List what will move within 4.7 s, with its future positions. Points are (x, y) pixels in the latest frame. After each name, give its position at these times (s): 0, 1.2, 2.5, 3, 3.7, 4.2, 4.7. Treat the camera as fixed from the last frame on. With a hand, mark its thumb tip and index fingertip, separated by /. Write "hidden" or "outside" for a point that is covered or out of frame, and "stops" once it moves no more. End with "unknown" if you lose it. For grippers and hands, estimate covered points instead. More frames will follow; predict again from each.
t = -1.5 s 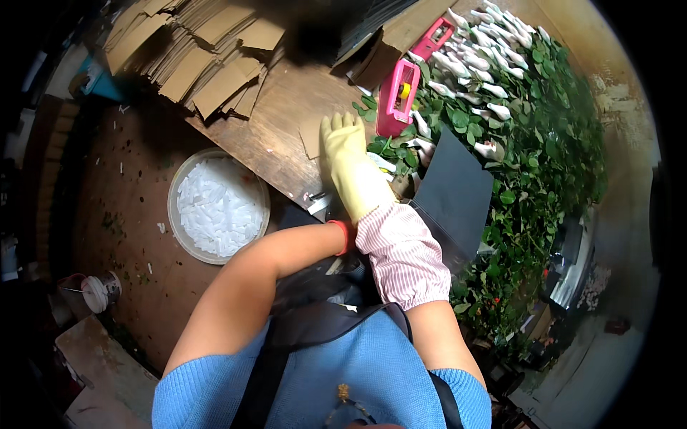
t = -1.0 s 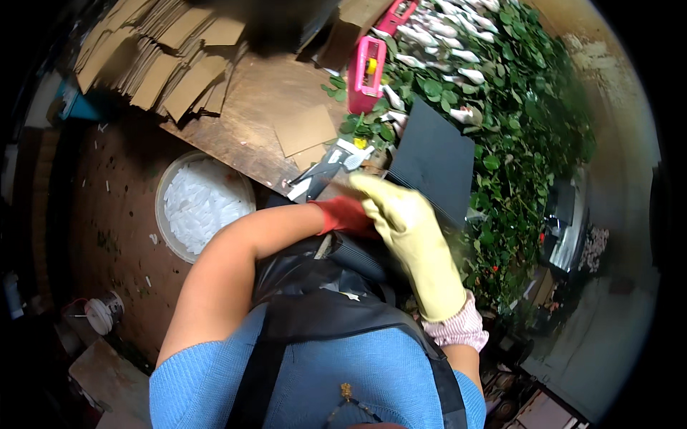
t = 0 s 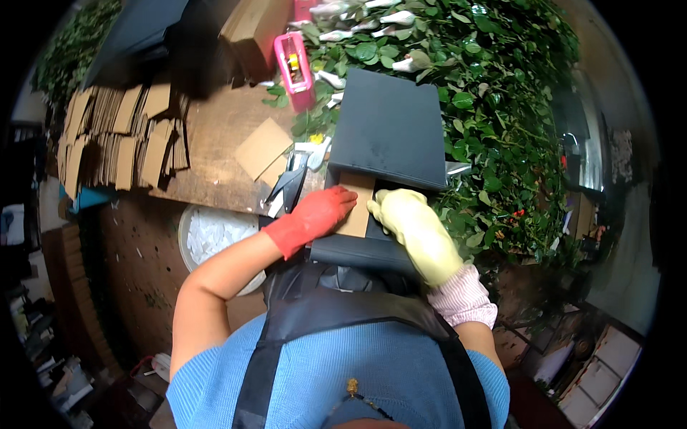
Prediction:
leafy long-stemmed rose: hidden hidden (411, 234) (427, 238) (427, 238) (427, 238) hidden
leafy long-stemmed rose: hidden hidden hidden hidden (506, 128) (452, 166) (419, 222)
left hand: (342, 215)/(357, 200) (334, 220)/(351, 203) (331, 236)/(334, 220) (333, 234)/(336, 222) (338, 233)/(341, 221) (343, 231)/(348, 218) (343, 236)/(355, 196)
right hand: (374, 207)/(383, 215) (499, 85)/(489, 67) (421, 245)/(422, 239) (459, 117)/(459, 98) (542, 148)/(533, 116) (487, 162)/(471, 131) (446, 238)/(434, 223)

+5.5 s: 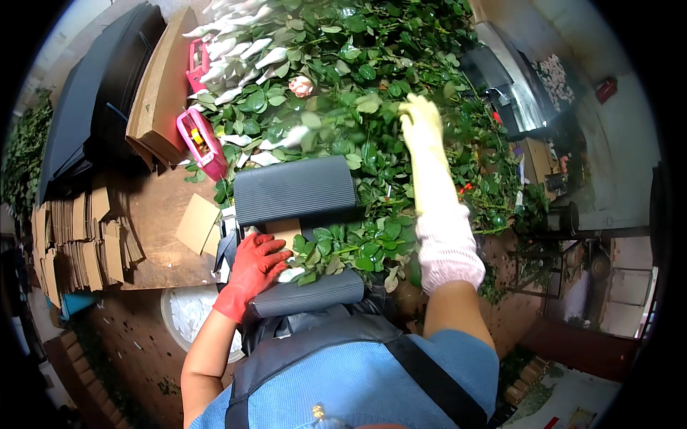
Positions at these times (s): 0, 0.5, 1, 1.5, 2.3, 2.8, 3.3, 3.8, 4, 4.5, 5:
leafy long-stemmed rose: (376, 116) (362, 233) (363, 232) (363, 232) hidden hidden hidden hidden hidden hidden hidden
leafy long-stemmed rose: hidden hidden hidden (364, 98) (323, 197) (364, 220) (360, 219) (359, 224) (359, 224) (362, 230) hidden
left hand: (286, 266)/(287, 254) (287, 268)/(280, 230) (286, 265)/(284, 239) (283, 249)/(281, 234) (287, 247)/(284, 231) (291, 251)/(281, 226) (285, 252)/(274, 229) (290, 252)/(277, 228) stops
right hand: (406, 120)/(401, 110) (408, 231)/(392, 224) (403, 202)/(398, 191) (396, 127)/(390, 116) (407, 171)/(373, 154) (404, 221)/(386, 212) (393, 221)/(383, 201) (388, 221)/(384, 215) (389, 221)/(388, 215) (374, 148)/(373, 124) (455, 190)/(436, 171)

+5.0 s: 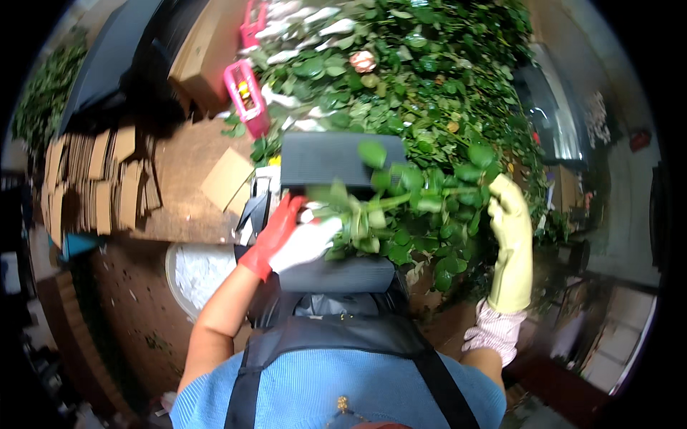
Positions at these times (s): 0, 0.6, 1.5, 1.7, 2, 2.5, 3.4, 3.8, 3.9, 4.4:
leafy long-stemmed rose: (419, 196) (397, 202) (417, 194) (410, 197) (410, 198) (407, 203) (388, 205) stops
white mesh bud sleeve: (305, 242) (320, 207) (284, 209) hidden hidden hidden hidden hidden hidden hidden
white mesh bud sleeve: hidden hidden (309, 198) (318, 200) (292, 199) (296, 215) hidden hidden hidden hidden
white mesh bud sleeve: hidden hidden (305, 217) (305, 217) (305, 217) (312, 218) (285, 230) hidden hidden hidden
left hand: (320, 223)/(314, 201) (325, 218)/(319, 198) (295, 204)/(290, 202) (313, 198)/(304, 200) (276, 197)/(282, 202) (313, 214)/(303, 212) (305, 226)/(294, 224) (293, 225)/(292, 230) (272, 219)/(276, 226) (308, 247)/(303, 243)
right hand: (494, 197)/(480, 174) (363, 220)/(367, 197) (350, 202)/(365, 194) (350, 200)/(365, 192) (345, 200)/(360, 191) (345, 214)/(355, 197) (350, 230)/(348, 225) (350, 233)/(341, 228) (351, 233)/(345, 228) (339, 245)/(337, 239)

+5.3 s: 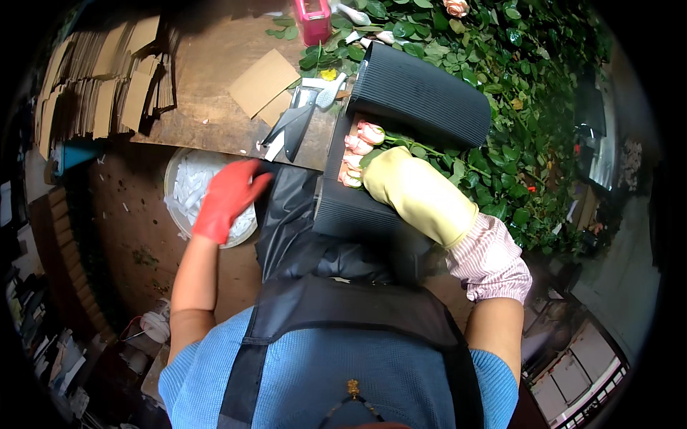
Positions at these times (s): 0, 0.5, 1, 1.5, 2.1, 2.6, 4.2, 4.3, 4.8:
black corrugated wrapping sheet: (409, 127) (409, 127) (409, 127) (409, 127) (409, 127) (409, 127) (387, 172) (382, 176) (400, 155)
left hand: (268, 187)/(257, 171) (351, 188)/(350, 127) (360, 171)/(353, 131) (361, 166)/(354, 130) (365, 157)/(348, 119) (369, 138)/(362, 117) (344, 143)/(346, 130) (363, 170)/(382, 142) (379, 189)/(409, 150)
right hand: (394, 192)/(388, 188) (376, 171)/(383, 167) (381, 166)/(383, 163) (384, 159)/(380, 153) (374, 141)/(385, 140) (386, 148)/(384, 135) (397, 179)/(395, 148) (393, 182)/(392, 157) (376, 218)/(379, 190)

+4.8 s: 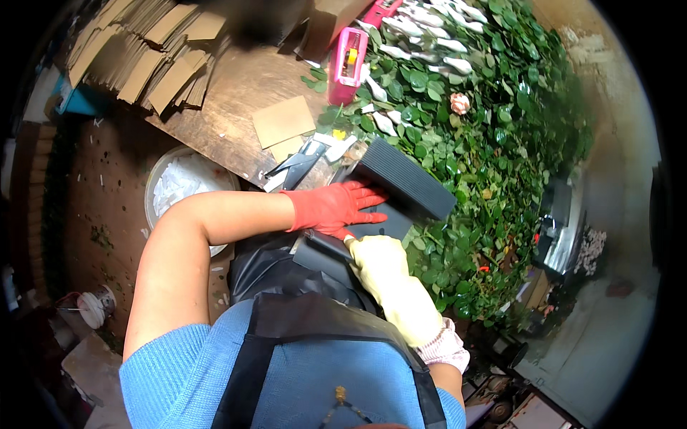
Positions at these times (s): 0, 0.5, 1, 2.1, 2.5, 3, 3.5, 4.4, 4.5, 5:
brown cardboard piece: (283, 121) (281, 127) (364, 217) (356, 203) stops
black corrugated wrapping sheet: (378, 218) (408, 194) (394, 216) (387, 216) stops
leafy long-stemmed rose: hidden hidden hidden hidden (508, 189) (477, 263) (420, 253) (396, 264) stops
leafy long-stemmed rose: hidden hidden hidden hidden hidden hidden hidden (428, 177) (434, 175) (432, 252)
left hand: (352, 243)/(386, 216) (364, 235)/(388, 208) (363, 230)/(380, 211) (326, 221)/(344, 209) (327, 222)/(344, 208) (325, 229)/(350, 201) (329, 238)/(357, 182) (328, 235)/(341, 224) (327, 234)/(341, 224) (330, 239)/(352, 187)
right hand: (346, 265)/(354, 242) (294, 130)/(290, 116) (375, 218)/(374, 226) (464, 176)/(469, 168) (524, 250)/(530, 231) (507, 321)/(508, 315) (491, 320)/(491, 313) (430, 182)/(429, 179) (438, 179)/(435, 175) (426, 254)/(424, 253)

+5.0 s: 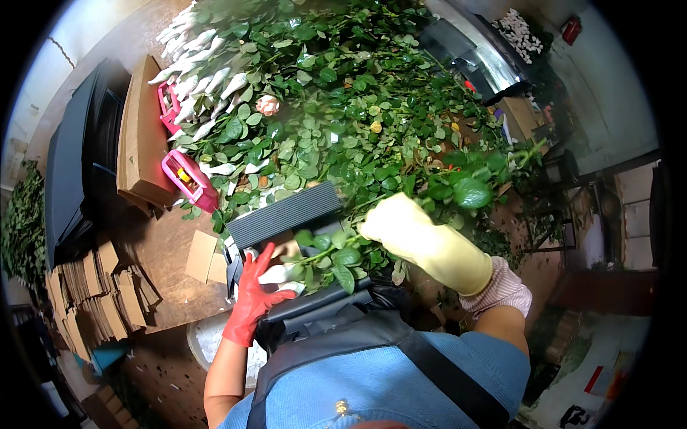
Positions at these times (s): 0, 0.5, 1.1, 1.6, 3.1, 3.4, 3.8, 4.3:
leafy long-stemmed rose: (370, 227) (361, 244) (361, 244) hidden hidden hidden hidden hidden
leafy long-stemmed rose: hidden hidden (331, 124) (367, 226) (367, 226) (367, 226) (367, 226) hidden
leafy long-stemmed rose: hidden hidden hidden hidden (341, 133) (318, 109) (363, 113) (377, 170)
left hand: (299, 296)/(276, 249) (298, 300)/(291, 269) (294, 290)/(291, 267) (291, 281)/(285, 256) (287, 268)/(282, 260) (285, 266)/(282, 256) (286, 264)/(284, 254) (286, 266)/(273, 243)
right hand: (372, 231)/(373, 230) (323, 119)/(324, 117) (416, 109)/(407, 105) (444, 173)/(435, 163) (356, 138)/(347, 133) (340, 109)/(329, 99) (373, 113)/(339, 99) (366, 223)/(355, 211)

